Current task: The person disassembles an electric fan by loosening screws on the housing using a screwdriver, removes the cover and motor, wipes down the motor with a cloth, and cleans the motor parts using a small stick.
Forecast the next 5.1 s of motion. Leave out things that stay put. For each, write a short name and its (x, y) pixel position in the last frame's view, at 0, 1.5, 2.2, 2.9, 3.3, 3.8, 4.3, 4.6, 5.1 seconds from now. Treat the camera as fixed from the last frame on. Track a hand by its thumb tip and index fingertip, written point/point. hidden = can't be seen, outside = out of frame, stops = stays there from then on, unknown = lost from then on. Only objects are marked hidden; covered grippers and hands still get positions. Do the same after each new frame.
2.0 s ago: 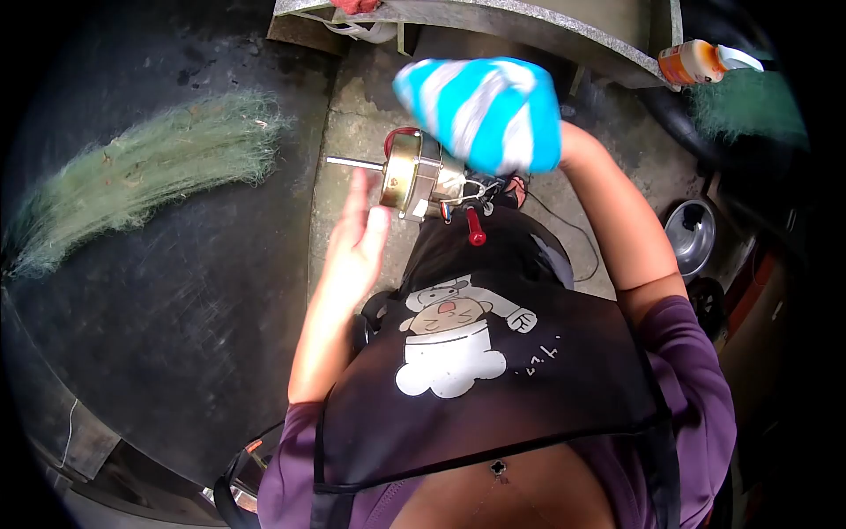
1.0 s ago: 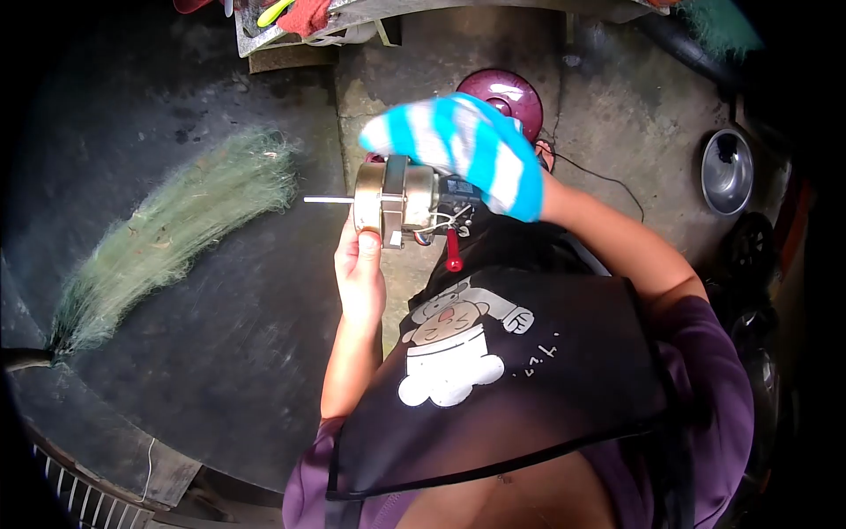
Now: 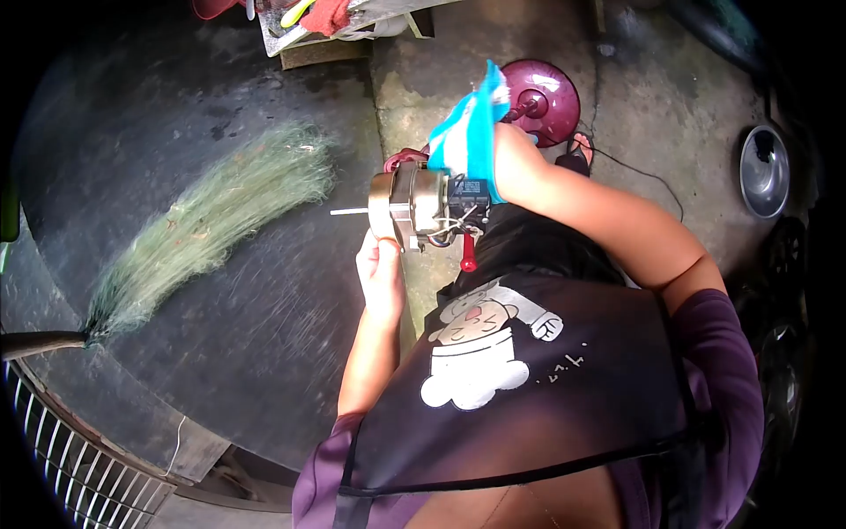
blue and white striped towel: (468, 135) (482, 123) (442, 279) (423, 210) (414, 185) (371, 216) (397, 156) (396, 177) (409, 161)
left hand: (391, 241)/(400, 218) (392, 218)/(385, 191) (329, 185)/(324, 150) (333, 174)/(348, 144) (316, 125)/(338, 100) (353, 176)/(377, 161) (403, 142)/(425, 118) (401, 148)/(423, 138) (428, 149)/(440, 161)
right hand: (453, 161)/(451, 158) (448, 184)/(440, 151) (476, 307)/(479, 284) (422, 172)/(434, 161) (457, 210)/(457, 194) (359, 247)/(363, 225) (403, 225)/(429, 222) (397, 187)/(433, 181) (414, 187)/(444, 187)

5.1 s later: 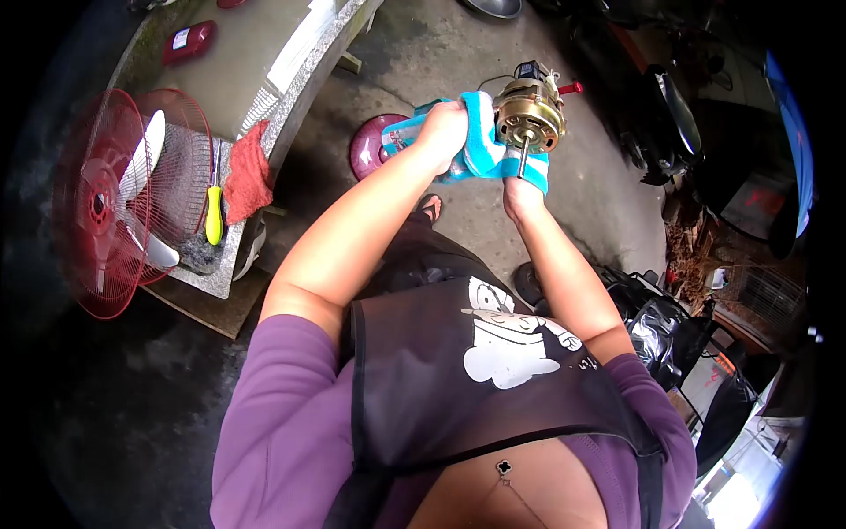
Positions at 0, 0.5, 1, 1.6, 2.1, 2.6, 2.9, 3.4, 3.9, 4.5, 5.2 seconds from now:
blue and white striped towel: (478, 140) (473, 135) (471, 142) (477, 137) (484, 140) (487, 139) (477, 125) (474, 99) (467, 103) (455, 95) (542, 136)
left hand: (484, 108)/(493, 112) (459, 99)/(466, 107) (490, 111)/(493, 106) (465, 100)/(476, 96) (516, 100)/(526, 95) (501, 97)/(496, 84) (479, 94)/(487, 91) (462, 76)/(455, 57) (469, 83)/(476, 67) (462, 73)/(452, 51) (534, 65)/(536, 67)
right hand: (509, 134)/(514, 118) (503, 140)/(505, 123) (504, 142)/(509, 124) (531, 138)/(507, 130) (528, 131)/(510, 128) (529, 119)/(511, 113) (540, 114)/(527, 113) (545, 142)/(531, 133) (533, 128)/(514, 121) (522, 133)/(516, 122) (526, 112)/(518, 99)

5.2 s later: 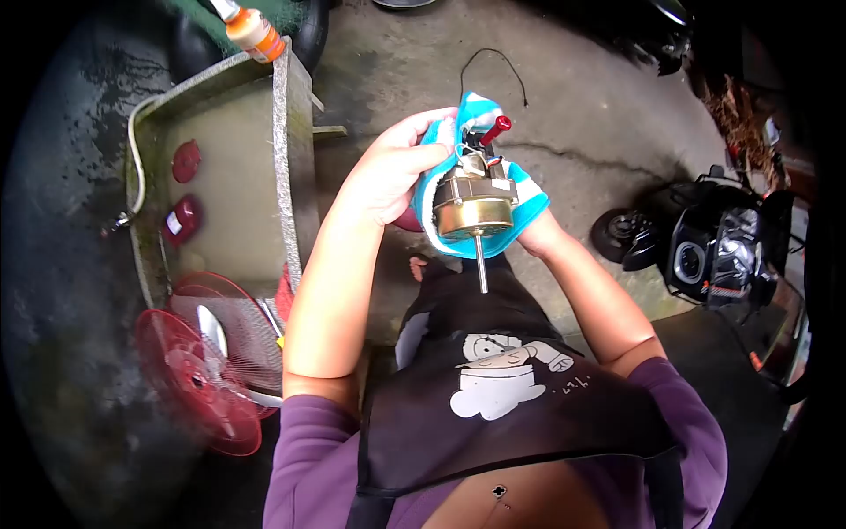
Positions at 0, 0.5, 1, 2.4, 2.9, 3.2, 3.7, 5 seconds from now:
blue and white striped towel: (509, 205) (527, 235) (524, 184) (501, 264) (490, 246) (501, 264) (481, 215) (474, 222)
left hand: (453, 136)/(461, 120) (413, 127)/(425, 123) (456, 166)/(452, 139) (427, 248)/(430, 186) (398, 217)/(401, 190) (371, 260)/(391, 229) (443, 251)/(400, 209) (445, 201)/(405, 186)
right hand: (479, 187)/(467, 166) (506, 241)/(507, 194) (508, 162)/(509, 149) (494, 238)/(485, 205) (489, 232)/(472, 215) (538, 246)/(508, 244) (470, 240)/(464, 216) (490, 188)/(458, 180)

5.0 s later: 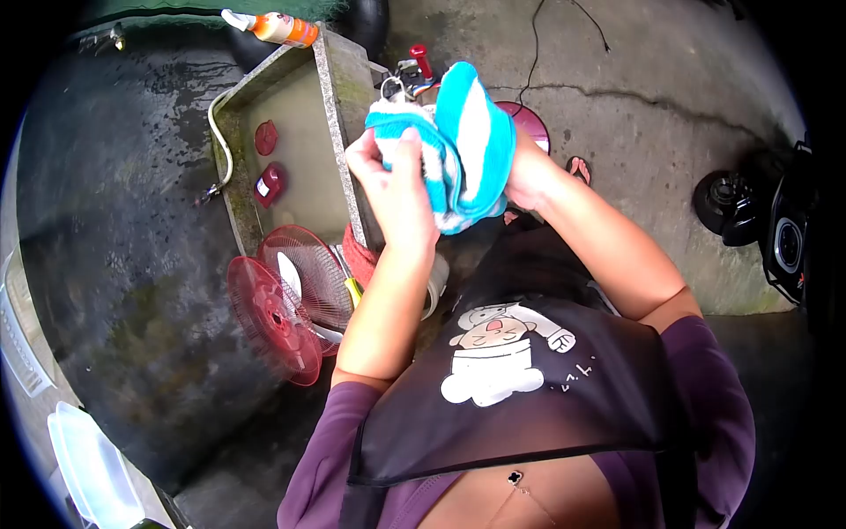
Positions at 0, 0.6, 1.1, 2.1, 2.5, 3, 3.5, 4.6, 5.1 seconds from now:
blue and white striped towel: (452, 152) (477, 209) (527, 240) (496, 153) (510, 168) (513, 159) (471, 189) (510, 198) (592, 171)
left hand: (402, 134)/(377, 129) (427, 212)/(415, 198) (457, 324)/(460, 306) (441, 187)/(428, 191) (442, 188)/(426, 192) (446, 190)/(427, 181) (443, 183)/(433, 194) (431, 197)/(426, 199) (437, 214)/(417, 209)
right hand: (457, 115)/(437, 114) (492, 214)/(483, 184) (541, 195)/(540, 173) (482, 147)/(476, 120) (486, 153)/(484, 109) (546, 111)/(511, 101) (516, 106)/(492, 102) (514, 157)/(492, 170) (601, 148)/(567, 140)

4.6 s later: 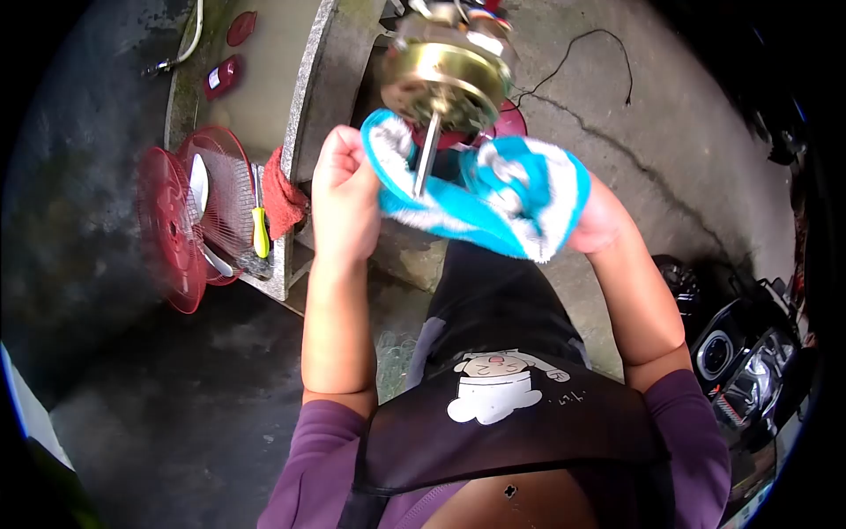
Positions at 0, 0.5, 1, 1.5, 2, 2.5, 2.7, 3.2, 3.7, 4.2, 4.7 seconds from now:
blue and white striped towel: (496, 196) (605, 213) (607, 208) (539, 233) (459, 286) (463, 283) (463, 273) (451, 222) (468, 218) (469, 241) (464, 248)
small thin wooden stick: hidden hidden hidden hidden hidden hidden hidden (450, 253) (479, 231) (491, 104) (477, 100)
left hand: (393, 150)/(385, 150) (391, 174)/(368, 157) (431, 140)/(388, 109) (499, 272)/(503, 217) (296, 281)/(293, 283) (258, 284)/(263, 288) (346, 294)/(345, 291) (446, 257)/(451, 256) (473, 244)/(478, 231) (453, 246)/(461, 238) (464, 264)/(469, 256)
right hand: (527, 150)/(488, 151) (627, 195)/(594, 166) (616, 190)/(585, 169) (543, 228)/(512, 207) (463, 327)/(448, 291) (446, 308)/(436, 298) (443, 297)/(435, 282) (459, 276)/(464, 258) (485, 233)/(479, 230) (523, 102)/(520, 95) (490, 106)/(488, 97)

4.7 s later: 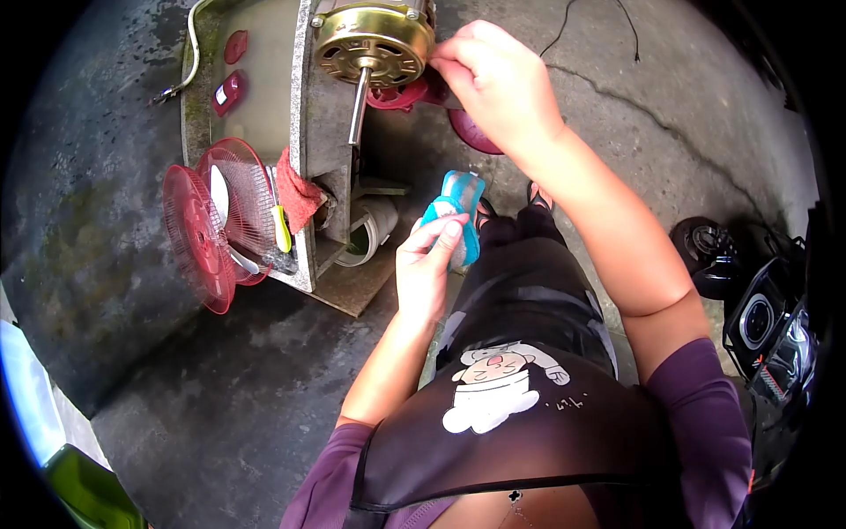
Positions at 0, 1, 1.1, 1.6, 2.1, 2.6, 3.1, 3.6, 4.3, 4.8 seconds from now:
blue and white striped towel: (457, 212) (474, 231) (471, 233) (464, 242) (473, 243) (470, 241) (471, 240) (474, 240) (471, 242) (480, 244)
small thin wooden stick: (427, 60) (406, 83) (397, 88) (425, 70) (422, 71) (411, 83) (404, 88) (413, 83) (408, 88) (448, 54)
left hand: (458, 227)/(465, 220) (464, 237)/(473, 234) (463, 238)/(472, 235) (454, 243)/(462, 239) (459, 243)/(468, 239) stops
right hand: (441, 62)/(437, 54) (420, 82)/(424, 74) (412, 85)/(416, 79) (442, 59)/(436, 64) (440, 70)/(442, 62) (430, 74)/(435, 65) (420, 88)/(430, 80) (428, 81)/(434, 72) (419, 97)/(427, 88) (456, 76)/(464, 77)

